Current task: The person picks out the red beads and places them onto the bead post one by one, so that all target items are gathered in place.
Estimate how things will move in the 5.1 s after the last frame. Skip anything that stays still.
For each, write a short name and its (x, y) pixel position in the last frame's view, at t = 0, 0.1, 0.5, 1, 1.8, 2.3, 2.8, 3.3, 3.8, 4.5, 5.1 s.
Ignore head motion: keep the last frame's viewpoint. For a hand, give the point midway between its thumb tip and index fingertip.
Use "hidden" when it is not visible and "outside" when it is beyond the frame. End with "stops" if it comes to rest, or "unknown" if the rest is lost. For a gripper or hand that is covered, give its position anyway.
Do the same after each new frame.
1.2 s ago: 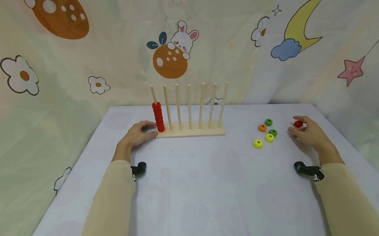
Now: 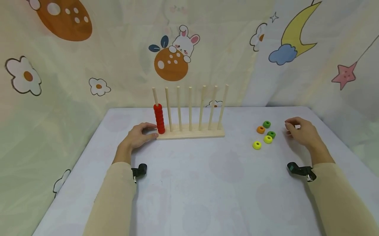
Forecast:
red wooden bead: hidden hidden (283, 115) (272, 112) (256, 108) (244, 108) (235, 108) (222, 110) (206, 108) (186, 104) (169, 103)
right hand: (289, 122) (288, 120) (281, 114) (272, 110) (252, 108) (242, 108) (232, 109) (220, 112) (205, 110) (184, 107) (167, 105)

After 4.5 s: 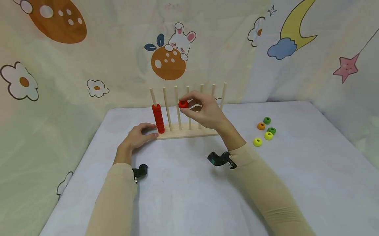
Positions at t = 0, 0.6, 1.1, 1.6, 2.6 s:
red wooden bead: (183, 104) (166, 103) (154, 91) (151, 86) (154, 101)
right hand: (181, 107) (165, 105) (153, 92) (150, 88) (157, 111)

